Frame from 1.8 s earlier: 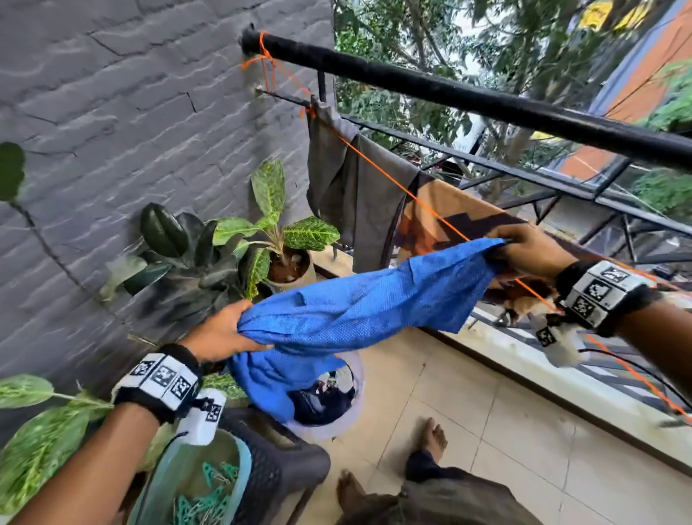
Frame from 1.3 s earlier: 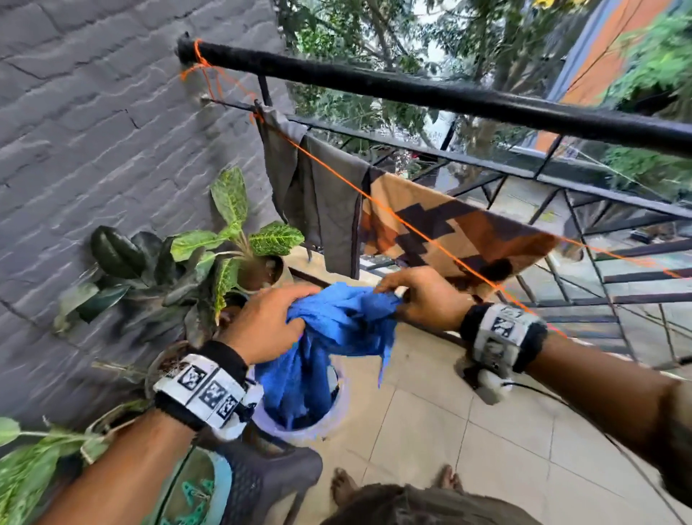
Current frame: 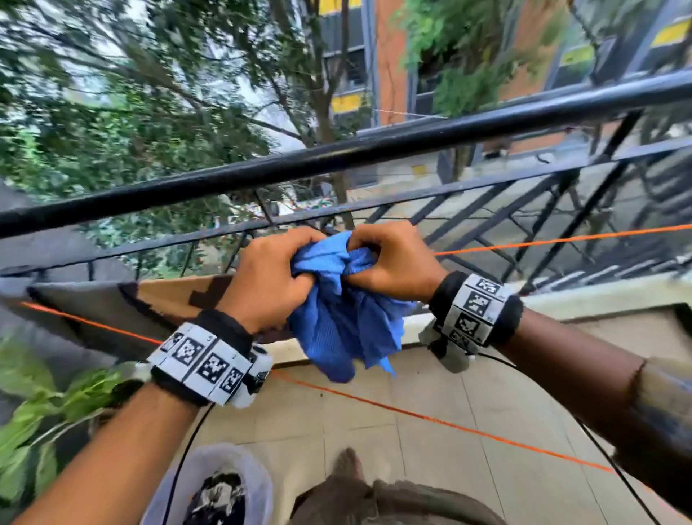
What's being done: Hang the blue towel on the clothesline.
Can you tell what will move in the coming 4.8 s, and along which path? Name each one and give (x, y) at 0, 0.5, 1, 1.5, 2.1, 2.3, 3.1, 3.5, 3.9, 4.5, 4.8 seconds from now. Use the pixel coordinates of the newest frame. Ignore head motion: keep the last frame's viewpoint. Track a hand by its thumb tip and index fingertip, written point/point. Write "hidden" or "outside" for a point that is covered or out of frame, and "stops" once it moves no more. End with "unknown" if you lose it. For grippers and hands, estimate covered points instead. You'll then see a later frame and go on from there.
blue towel: (341, 303) (405, 311) (403, 286) (404, 304) (417, 311) (435, 302) (478, 217) (426, 297) (449, 277) (471, 283) (471, 286)
left hand: (305, 273)/(329, 247) (369, 325)/(377, 285) (379, 285)/(386, 273) (377, 296)/(364, 298) (369, 292)/(360, 291) (384, 294)/(375, 295) (405, 248)/(404, 244) (380, 286)/(381, 287) (365, 286)/(361, 283) (381, 269)/(378, 268) (382, 270)/(380, 264)
right hand: (348, 273)/(353, 259) (397, 266)/(406, 258) (399, 274)/(395, 256) (442, 293)/(460, 298) (495, 308)/(513, 300) (523, 310)/(526, 295) (464, 77)/(462, 75) (425, 261)/(418, 254) (534, 246)/(535, 248) (536, 292)/(549, 285) (538, 283)/(541, 291)

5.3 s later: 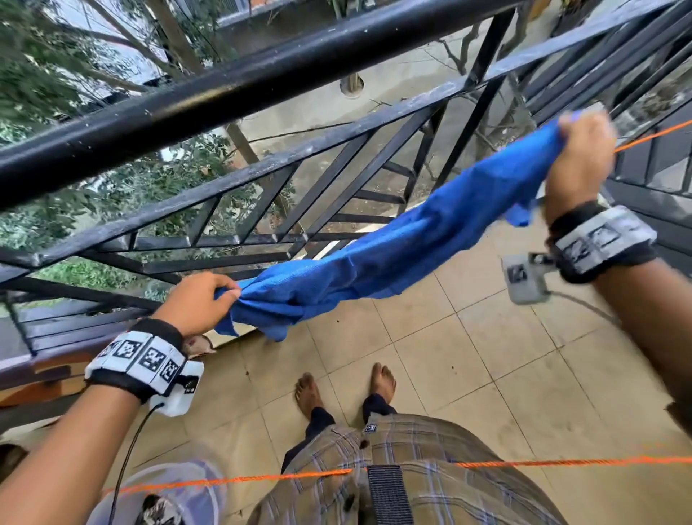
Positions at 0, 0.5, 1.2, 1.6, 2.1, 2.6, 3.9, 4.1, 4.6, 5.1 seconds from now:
blue towel: (384, 254) (366, 282) (368, 275) (398, 268) (388, 262) (372, 273) (383, 242) (383, 258) (381, 261) (361, 271)
left hand: (235, 292)/(237, 293) (237, 304)/(241, 303) (237, 300)/(241, 301) (233, 303)/(238, 302) (233, 304)/(238, 304) (223, 307)/(233, 301) (136, 286)/(139, 274) (181, 314)/(180, 307) (193, 295)/(175, 298) (204, 291)/(201, 306)
right hand: (565, 118)/(562, 129) (501, 182)/(506, 180) (475, 229)/(480, 237) (550, 127)/(558, 142) (519, 138)/(531, 145) (503, 212)/(512, 211) (607, 93)/(618, 107) (571, 154)/(587, 160) (587, 173)/(586, 177) (541, 169)/(549, 178)

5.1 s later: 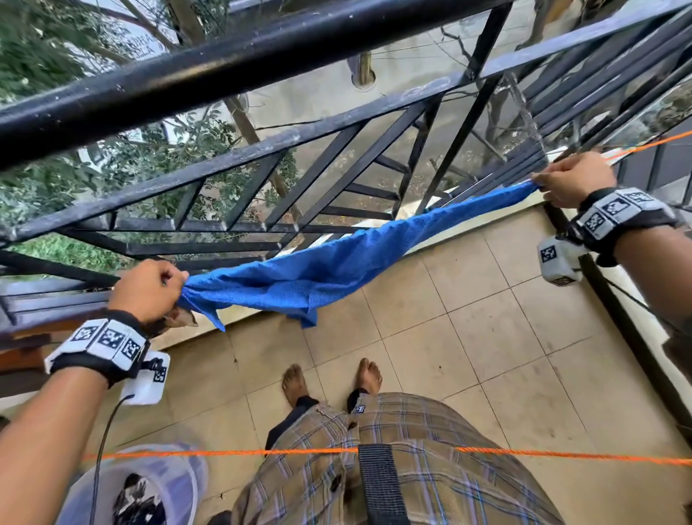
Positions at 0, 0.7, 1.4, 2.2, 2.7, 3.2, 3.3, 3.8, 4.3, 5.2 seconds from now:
blue towel: (346, 265) (364, 265) (350, 255) (352, 260) (352, 264) (347, 265) (349, 264) (360, 259) (363, 261) (399, 193)
left hand: (183, 276)/(179, 291) (155, 323)/(151, 330) (177, 290)/(179, 280) (127, 276)/(130, 277) (178, 305)/(173, 292) (157, 306)/(156, 290) (163, 298)/(164, 275) (193, 286)/(196, 282) (191, 293)/(192, 278) outside
right hand: (533, 173)/(541, 183) (591, 192)/(588, 186) (524, 175)/(532, 178) (580, 140)/(571, 125) (526, 198)/(511, 189) (521, 194)/(503, 183) (530, 190)/(512, 178) (544, 185)/(535, 181) (559, 186)/(537, 180) (63, 344)/(76, 333)

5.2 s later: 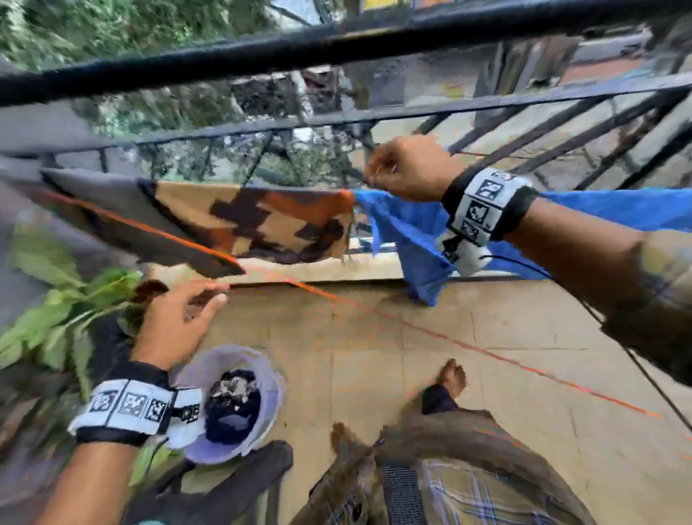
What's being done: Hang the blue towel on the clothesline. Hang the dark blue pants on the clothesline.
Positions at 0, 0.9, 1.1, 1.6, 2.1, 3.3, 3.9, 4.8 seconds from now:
dark blue pants: (229, 420) (229, 420) (229, 420) (228, 426) (225, 428) (155, 433) (109, 443) (91, 430)
left hand: (224, 300)/(231, 296) (179, 504)/(191, 504) (184, 486)/(199, 489) (233, 463)/(222, 459) (233, 461)/(221, 458) (67, 476)/(73, 464) outside outside
right hand: (371, 178)/(369, 180) (211, 419)/(214, 423) (218, 414)/(222, 419) (222, 419)/(224, 414) (215, 431)/(217, 422) (120, 428)/(102, 419) (124, 371)/(122, 375) (84, 327)/(77, 334)

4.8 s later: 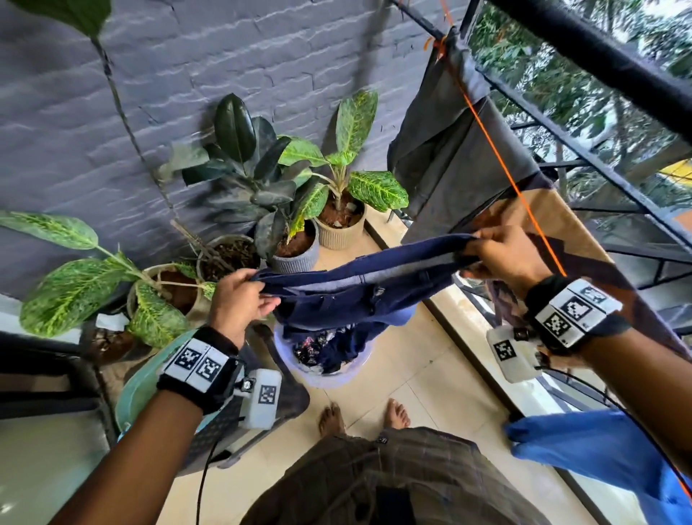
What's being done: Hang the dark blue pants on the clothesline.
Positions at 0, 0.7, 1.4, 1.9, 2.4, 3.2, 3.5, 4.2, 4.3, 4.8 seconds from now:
dark blue pants: (351, 298) (369, 293) (387, 207) (375, 292) (369, 298) (366, 329) (348, 336) (345, 333) (348, 330) (348, 337)
left hand: (256, 285)/(266, 276) (266, 290)/(252, 273) (251, 144)/(252, 170) (282, 232)/(275, 274) (300, 316)/(287, 283) (354, 297)/(323, 297) (350, 296)/(306, 299) (319, 290)/(279, 301) (323, 298)/(280, 308) (325, 309)/(292, 309)
right hand: (467, 252)/(464, 254) (461, 267)/(433, 262) (550, 126)/(531, 134) (459, 247)/(448, 244) (458, 255)/(445, 254) (397, 333)/(400, 317) (359, 366)/(350, 325) (379, 329)/(387, 327) (387, 320)/(391, 315) (388, 335)/(380, 321)

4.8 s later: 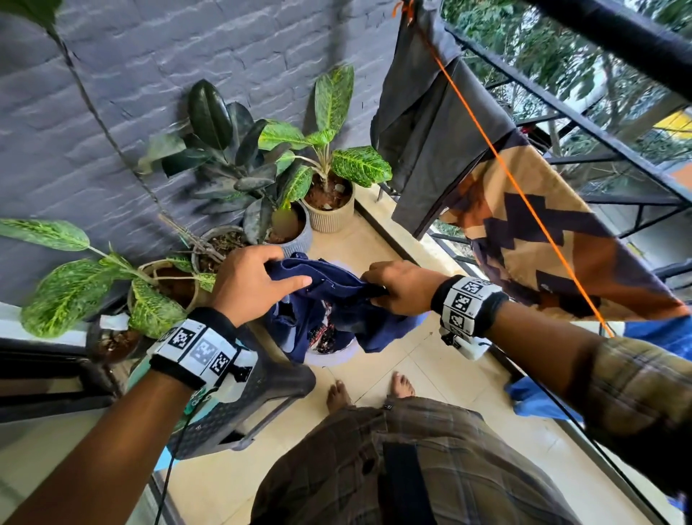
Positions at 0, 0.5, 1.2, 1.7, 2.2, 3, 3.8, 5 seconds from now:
dark blue pants: (333, 303) (359, 302) (328, 319) (336, 341) (358, 295) (306, 193) (385, 282) (563, 257)
left hand: (308, 279)/(276, 281) (308, 286)/(286, 278) (334, 326)/(336, 308) (304, 342)/(323, 325) (297, 290)/(317, 261) (60, 118)/(61, 46) (229, 183)/(231, 171) (478, 362)/(446, 259)
right hand: (374, 301)/(366, 288) (392, 256)/(392, 247) (336, 297)/(346, 281) (365, 314)/(340, 309) (392, 267)/(390, 255) outside (553, 193)/(564, 192) (634, 218)/(659, 188)

